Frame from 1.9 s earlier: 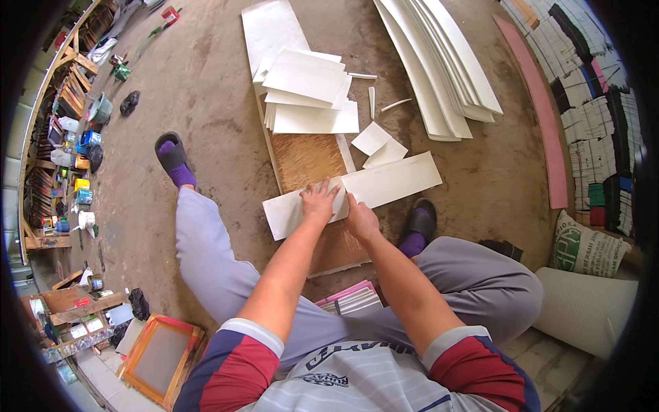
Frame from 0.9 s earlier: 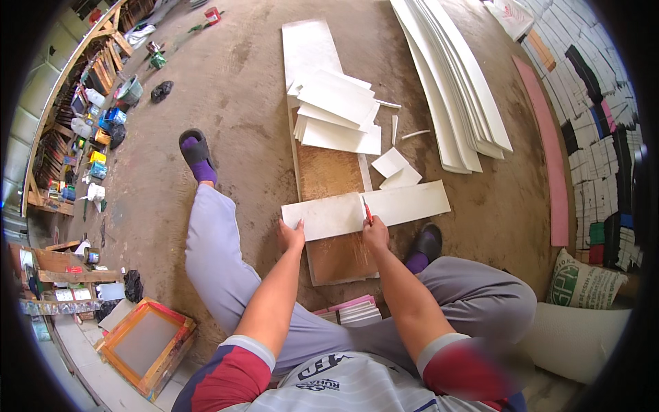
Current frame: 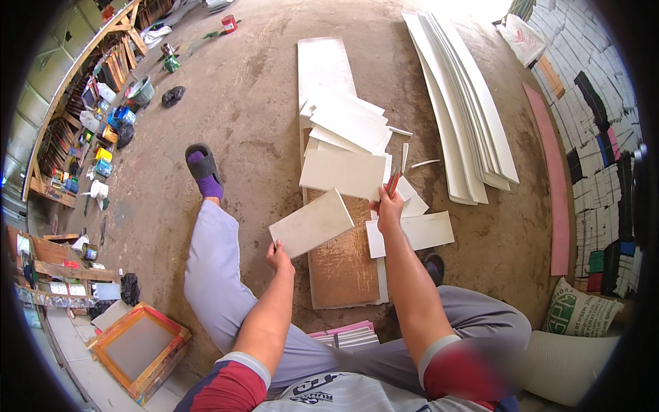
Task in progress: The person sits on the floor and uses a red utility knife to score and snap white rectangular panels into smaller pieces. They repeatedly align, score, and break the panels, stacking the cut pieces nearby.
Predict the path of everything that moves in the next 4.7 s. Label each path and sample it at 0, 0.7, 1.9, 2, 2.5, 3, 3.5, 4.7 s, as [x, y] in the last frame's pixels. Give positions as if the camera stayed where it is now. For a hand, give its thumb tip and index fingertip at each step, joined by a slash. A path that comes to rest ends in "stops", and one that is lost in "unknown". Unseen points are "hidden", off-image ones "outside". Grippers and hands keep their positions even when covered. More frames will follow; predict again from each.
red utility knife: [393, 183] [425, 218] [364, 234] [364, 235] [381, 238] [381, 233] [381, 234] [359, 240]
off-white rectangular template panel: [311, 224] [379, 235] [326, 247] [324, 247] [342, 246] [343, 244] [342, 244] [321, 246]
white rectangular panel: [343, 173] [355, 140] stops
white rectangular panel: [414, 233] [440, 227] [380, 242] [378, 242] [386, 241] [387, 240] [387, 239] [369, 238]
left hand: [278, 239]/[276, 240] [348, 237]/[344, 236] [298, 245]/[295, 246] [298, 245]/[292, 245] [315, 245]/[300, 239] [315, 243]/[300, 237] [314, 242]/[304, 236] [294, 245]/[283, 240]
right hand: [380, 186]/[379, 186] [415, 223]/[422, 227] [358, 244]/[368, 239] [357, 245]/[368, 238] [372, 248]/[383, 240] [373, 244]/[384, 237] [372, 245]/[384, 236] [356, 249]/[364, 239]

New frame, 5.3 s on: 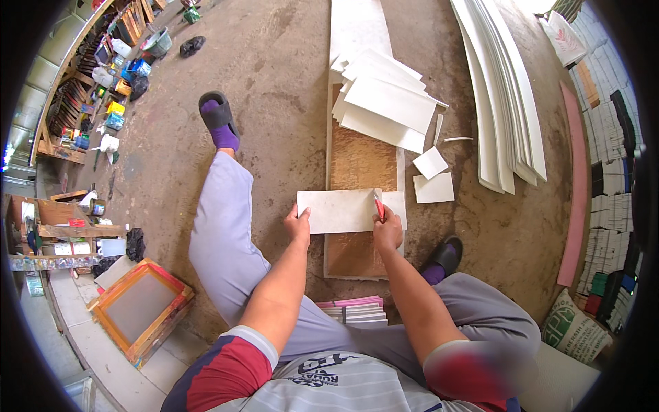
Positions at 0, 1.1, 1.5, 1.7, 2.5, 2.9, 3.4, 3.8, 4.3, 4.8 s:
red utility knife: [379, 208] [379, 203] [391, 199] [378, 203] [381, 203] [382, 204] [380, 195] [379, 194] [381, 223] [389, 218]
white rectangular panel: [393, 208] [389, 193] [386, 194] [391, 197] stops
left hand: [309, 208]/[299, 200] [304, 204]/[294, 198] [305, 204]/[294, 199] [306, 203]/[295, 198] [312, 203]/[297, 193] [363, 218]/[366, 196] [360, 218]/[372, 193] stops
right hand: [376, 217]/[385, 206] [378, 215]/[388, 203] [387, 207]/[397, 199] [376, 210]/[383, 205] [377, 214]/[384, 210] [375, 214]/[384, 209] [382, 210]/[385, 195] [380, 212]/[382, 192] [381, 243]/[385, 223] [388, 240]/[391, 219]

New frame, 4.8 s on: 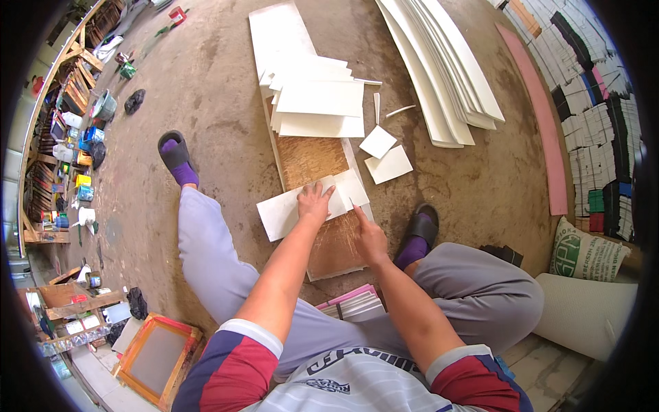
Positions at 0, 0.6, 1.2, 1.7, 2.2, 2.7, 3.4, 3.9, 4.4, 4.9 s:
red utility knife: [354, 207] [337, 186] [351, 218] [342, 185] [338, 188] [351, 219] [339, 184] [341, 194] [353, 222] [339, 183]
right hand: [360, 228]/[357, 207] [344, 201]/[340, 184] [357, 235]/[355, 217] [350, 204]/[346, 186] [346, 205]/[343, 186] [356, 236]/[356, 218] [345, 200]/[341, 183] [345, 213]/[344, 194] [360, 239]/[358, 220] [347, 201]/[343, 183]

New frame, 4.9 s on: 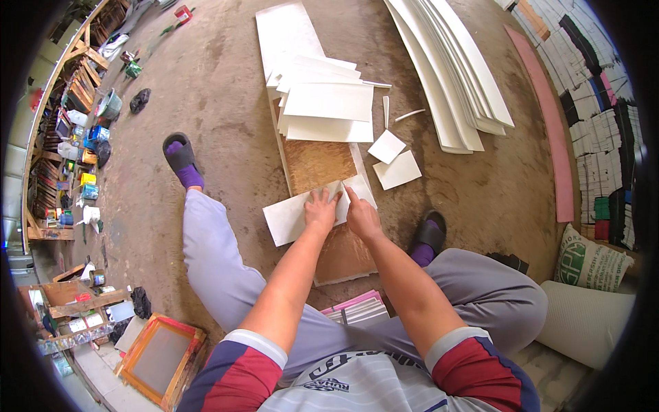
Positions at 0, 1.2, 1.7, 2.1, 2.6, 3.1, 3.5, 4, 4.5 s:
red utility knife: [345, 188] [363, 228] [378, 196] [393, 193] [363, 203] [368, 193] [381, 145] [407, 147] [483, 143]
off-white rectangular template panel: [304, 213] [307, 211] [307, 211] [308, 211] [309, 211] [313, 201] [292, 192] [351, 184] [428, 141]
white rectangular panel: [359, 192] hidden hidden hidden hidden [354, 187] [330, 137] [333, 103] [333, 103]
small white square offcut: hidden [359, 193] [360, 194] [377, 183] [392, 147] stops
left hand: [335, 220]/[339, 192] [335, 218]/[339, 190] [339, 229]/[338, 203] [342, 229]/[340, 203] [285, 218]/[271, 217] [284, 215]/[275, 217] [266, 219]/[262, 221] [323, 205]/[324, 205] [408, 167]/[400, 155]
right hand: [353, 206]/[349, 188] [370, 246]/[368, 227] [371, 205]/[381, 203] [382, 196]/[388, 202] [354, 210]/[359, 212] [357, 201]/[362, 207] [369, 151]/[369, 154] [401, 147]/[401, 153] [470, 136]/[471, 139]

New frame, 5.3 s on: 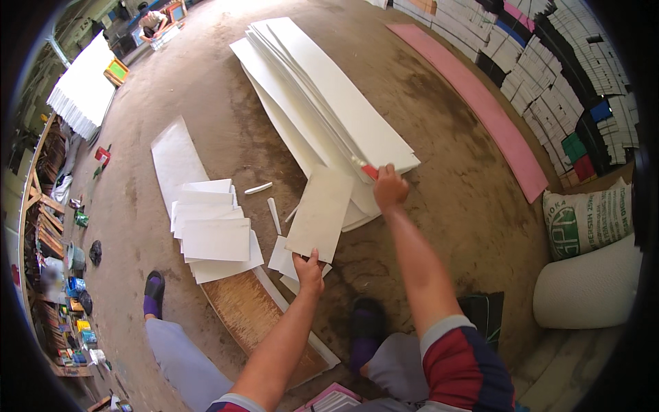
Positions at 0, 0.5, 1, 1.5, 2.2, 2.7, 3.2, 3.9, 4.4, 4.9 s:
red utility knife: [369, 170] [392, 170] [347, 235] [311, 291] [322, 227] [333, 213] [337, 224] [359, 212] [392, 206] [407, 215]
off-white rectangular template panel: [320, 213] [299, 229] [258, 235] [258, 296] [275, 303] [289, 290] [266, 303] [303, 339] [291, 325] [287, 321]
long white panel strip: [345, 98] [328, 107] [303, 146] [292, 184] [286, 194] [299, 193] [297, 203] [321, 208] [322, 235] [334, 236]
left hand: [314, 249]/[301, 242] [299, 262]/[286, 255] [270, 275]/[253, 267] [246, 325]/[246, 322] [254, 327]/[257, 321] [261, 314]/[267, 308] [214, 306]/[223, 296] [256, 325]/[260, 326] [258, 302]/[256, 299] [253, 312]/[255, 312]
right hand: [378, 176]/[380, 175] [385, 178]/[399, 175] [341, 236]/[343, 240] [298, 290]/[295, 293] [307, 226]/[315, 230] [319, 214]/[323, 214] [317, 232]/[322, 214] [347, 208]/[344, 210] [379, 206]/[380, 202] [392, 215]/[393, 216]

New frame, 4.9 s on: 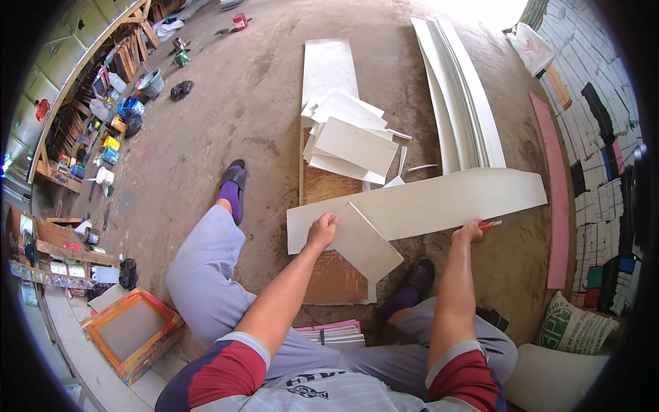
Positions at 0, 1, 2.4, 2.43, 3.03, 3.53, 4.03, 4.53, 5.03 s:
red utility knife: [487, 225] [381, 204] [229, 277] [231, 278] [239, 275] [239, 255] [293, 230] [290, 243] [297, 251]
off-white rectangular template panel: [362, 242] [332, 203] stops
stiff white rectangular board: hidden hidden [229, 270] [229, 270] [236, 280] [276, 241] [339, 230] [333, 252] [337, 264]
left hand: [339, 217]/[336, 220] [300, 222]/[292, 220] [238, 282]/[224, 279] [237, 284]/[222, 280] [242, 278]/[241, 279] [249, 254]/[242, 260] [299, 231]/[296, 234] [296, 245]/[292, 248] [305, 256]/[300, 257]
right hand: [480, 217]/[477, 219] [371, 209]/[373, 212] [255, 289]/[257, 276] [252, 288]/[254, 274] [255, 263]/[260, 255] [313, 228]/[314, 229] [378, 225]/[382, 230] [362, 215]/[385, 203] [364, 210]/[384, 193]

